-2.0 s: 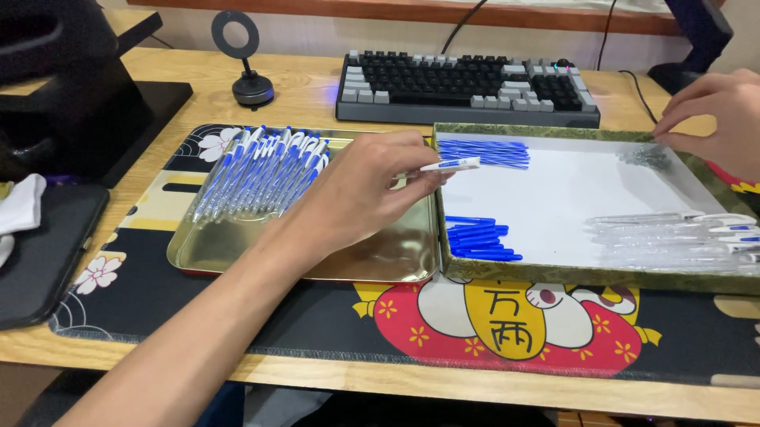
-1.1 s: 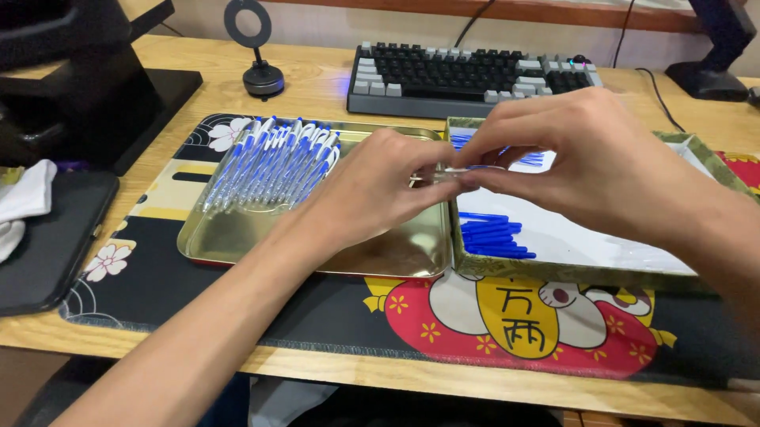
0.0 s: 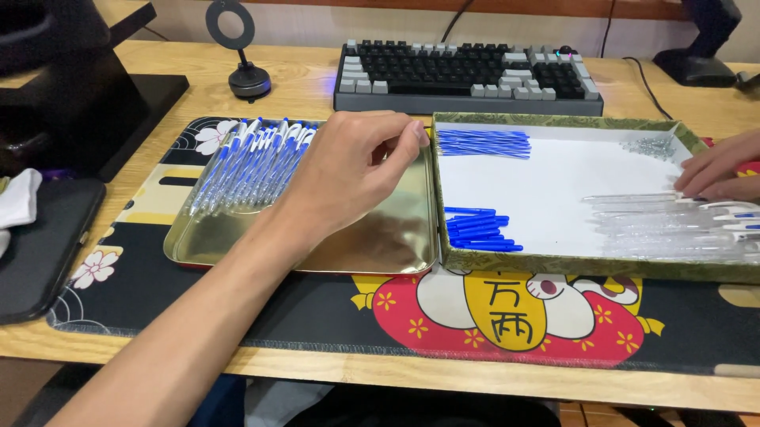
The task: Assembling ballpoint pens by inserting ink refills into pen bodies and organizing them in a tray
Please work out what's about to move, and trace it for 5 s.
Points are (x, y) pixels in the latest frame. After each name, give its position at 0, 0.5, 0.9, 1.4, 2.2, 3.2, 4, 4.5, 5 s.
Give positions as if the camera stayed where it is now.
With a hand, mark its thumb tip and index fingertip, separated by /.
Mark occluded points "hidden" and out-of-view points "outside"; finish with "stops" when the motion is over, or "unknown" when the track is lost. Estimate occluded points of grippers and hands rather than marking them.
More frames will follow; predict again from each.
clear pen barrel with white clip: hidden hidden hidden (320, 213) (403, 162) (423, 123) (418, 126) (431, 125) (439, 132)
blue plastic pen plunger: hidden hidden hidden hidden hidden (466, 91) (462, 87) (480, 86) (504, 94)
left hand: (421, 127)/(383, 165) (399, 124)/(377, 165) (376, 166)/(356, 186) (363, 205)/(340, 196) (442, 172)/(448, 86) (424, 143)/(417, 148) (412, 141)/(393, 153) (424, 144)/(405, 151) (434, 150)/(417, 156)
right hand: (708, 193)/(684, 191) (679, 170)/(662, 174) (542, 139)/(530, 146) (503, 150)/(495, 169) (429, 137)/(432, 168) (423, 169)/(449, 195) (418, 171)/(456, 209) (493, 91)/(474, 77) (515, 83)/(504, 79)

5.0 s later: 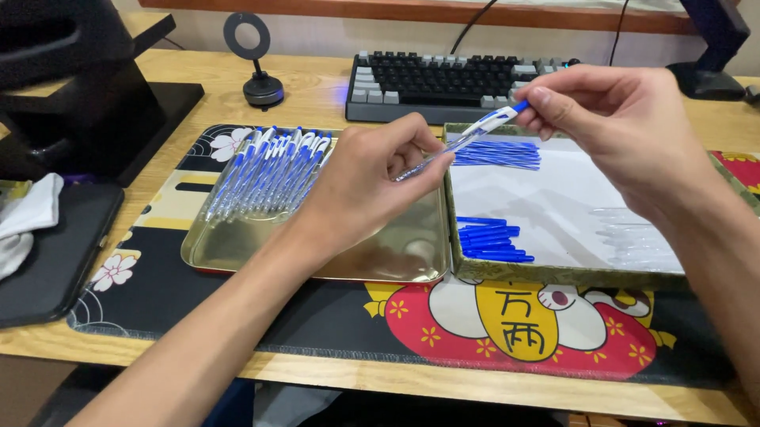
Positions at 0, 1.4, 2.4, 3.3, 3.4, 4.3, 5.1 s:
clear pen barrel with white clip: (456, 144) (440, 117) (448, 152) (444, 147) (444, 146) (416, 113) (416, 116)
blue plastic pen plunger: (519, 108) (483, 228) (505, 203) stops
thin blue ink refill: hidden hidden hidden (593, 212) (593, 210) hidden (498, 143)
left hand: (452, 162)/(435, 168) (424, 119)/(434, 159) (441, 162)/(451, 144) (434, 156)/(444, 136) (433, 154)/(442, 135) (416, 118)/(420, 114) (416, 122)/(419, 119)
right hand: (531, 98)/(519, 94) (507, 231)/(486, 235) (503, 209)/(486, 193) (508, 173)/(492, 180) (517, 160)/(501, 180) (448, 117)/(421, 110) (445, 110)/(431, 97)

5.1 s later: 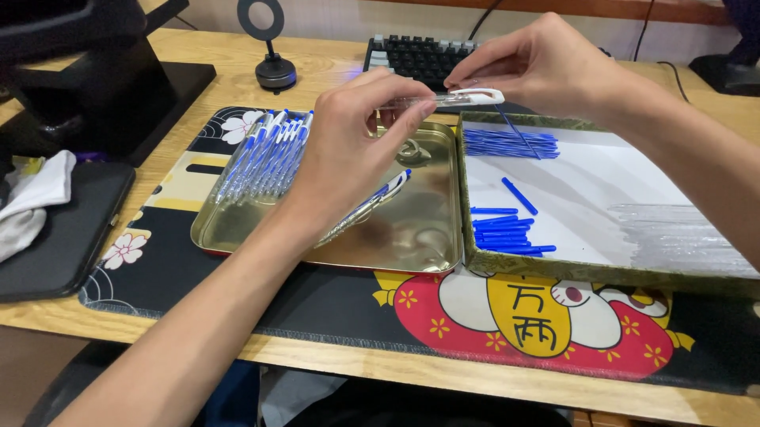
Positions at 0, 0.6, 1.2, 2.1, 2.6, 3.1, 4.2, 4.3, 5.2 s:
clear pen barrel with white clip: (435, 101) (438, 97) (440, 103) (438, 95) (438, 98) (444, 106) (700, 209) (685, 208) (685, 208)
blue plastic pen plunger: (519, 196) (519, 196) (519, 196) (511, 216) stops
thin blue ink refill: (518, 133) (527, 169) hidden hidden hidden hidden hidden hidden hidden
left hand: (434, 107)/(438, 104) (434, 100)/(437, 101) (434, 107)/(440, 109) (430, 99)/(436, 100) (431, 103)/(437, 103) (440, 112)/(446, 110) (447, 120)/(464, 126) (443, 115)/(462, 122) (402, 154)/(387, 154)
right hand: (464, 97)/(449, 82) (522, 135)/(507, 139) (524, 174)/(515, 177) (566, 169)/(546, 156) (671, 144)/(659, 137) (668, 132)/(667, 128) outside/(741, 199) outside/(758, 209) (682, 177)/(661, 169)

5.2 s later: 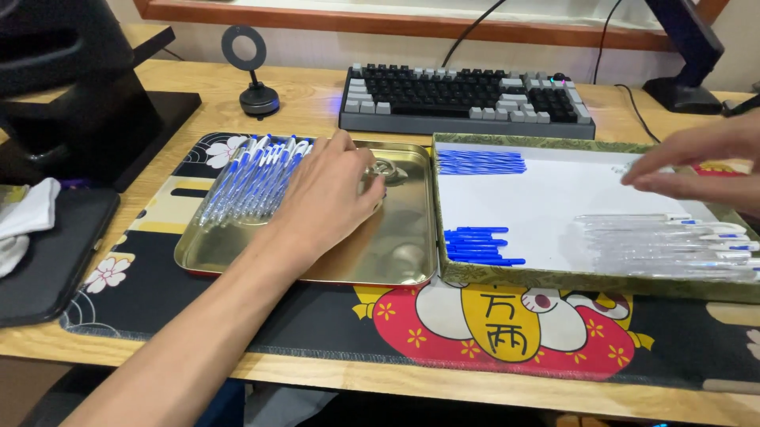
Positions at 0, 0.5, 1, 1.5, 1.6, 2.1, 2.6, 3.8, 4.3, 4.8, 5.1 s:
clear pen barrel with white clip: hidden hidden hidden (439, 159) (441, 158) (466, 143) (445, 141) (440, 156) (451, 154) (443, 143) (440, 140)
blue plastic pen plunger: hidden hidden hidden hidden hidden (517, 113) (487, 108) (476, 132) (505, 137) (564, 98) (597, 70)
thin blue ink refill: hidden hidden hidden hidden hidden hidden hidden hidden hidden (505, 116) (514, 98)
left hand: (378, 177)/(365, 177) (392, 200)/(376, 206) (435, 154)/(436, 129) (462, 158)/(440, 71) (466, 167)/(448, 77) (456, 159)/(465, 158) (446, 151)/(453, 157) (444, 160)/(430, 197) (445, 157)/(449, 179) (428, 142)/(437, 171) (424, 140)/(435, 171)
right hand: (634, 191)/(616, 184) (496, 134)/(495, 155) (475, 159)/(463, 154) (467, 181)/(456, 166) (457, 177)/(452, 174) (526, 108)/(525, 109) (469, 155)/(461, 197) (464, 182)/(506, 223) (495, 151)/(486, 139) (591, 96)/(586, 82) (625, 68)/(610, 62)

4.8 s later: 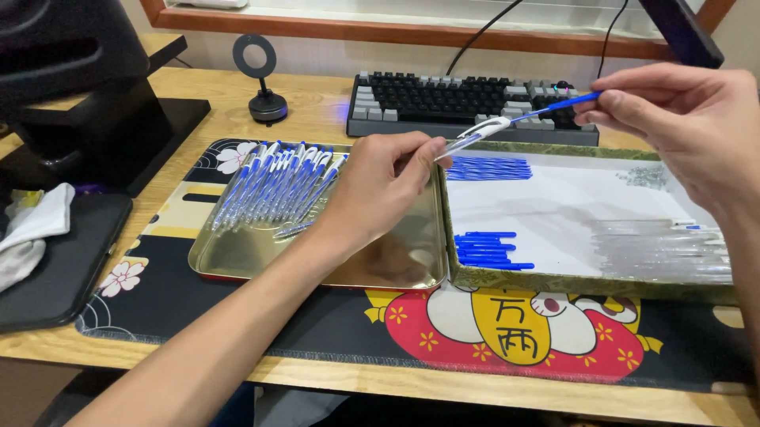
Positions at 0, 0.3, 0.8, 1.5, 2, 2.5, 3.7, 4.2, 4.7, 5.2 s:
clear pen barrel with white clip: (457, 145) (454, 141) (447, 137) (448, 143) (447, 146) (457, 168) (428, 130) (476, 184) (476, 144) (460, 206)
blue plastic pen plunger: (575, 101) (607, 73) (474, 214) (481, 231) stops
thin blue ink refill: (517, 119) (529, 101) (450, 136) (448, 144) (448, 146) (495, 184) (523, 154) (515, 166) (506, 178) (506, 178)
left hand: (444, 144)/(451, 172) (439, 142)/(449, 172) (434, 135)/(425, 178) (440, 139)/(450, 163) (446, 143)/(455, 154) (449, 177)/(465, 163) (431, 137)/(434, 129) (452, 188)/(465, 177) (441, 156)/(452, 163) (450, 168)/(450, 171)
right hand: (603, 98)/(597, 85) (635, 72)/(621, 66) (496, 212)/(483, 204) (476, 225)/(465, 226) (483, 195)/(475, 204) (489, 201)/(485, 211) (540, 169)/(534, 181) (511, 198)/(491, 199) (505, 187)/(495, 194) (506, 188)/(492, 193)

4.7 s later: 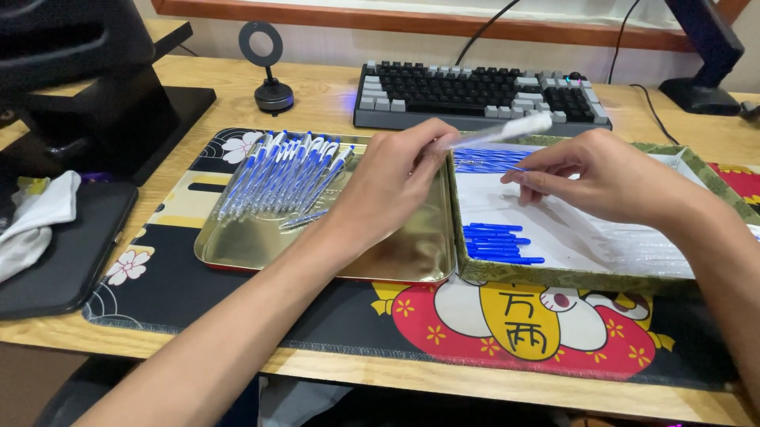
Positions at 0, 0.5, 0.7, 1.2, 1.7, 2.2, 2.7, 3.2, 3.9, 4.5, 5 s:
clear pen barrel with white clip: (489, 134) (470, 198) (466, 185) (457, 179) stops
thin blue ink refill: (518, 171) (518, 171) (510, 149) (499, 141) (491, 164) hidden hidden hidden hidden hidden hidden
left hand: (452, 146)/(464, 154) (461, 159)/(461, 162) (452, 144)/(449, 154) (445, 140)/(442, 151) (444, 140)/(441, 152) (446, 142)/(443, 153) (446, 144)/(443, 148) stops
right hand: (517, 179)/(505, 187) (517, 181)/(503, 186) (528, 165)/(527, 170) (506, 151)/(513, 142) (504, 168)/(502, 158) (500, 174)/(495, 173) (536, 182)/(532, 177) (552, 169)/(550, 167) (548, 168)/(540, 162) (543, 177)/(544, 170) (541, 172)/(543, 165)

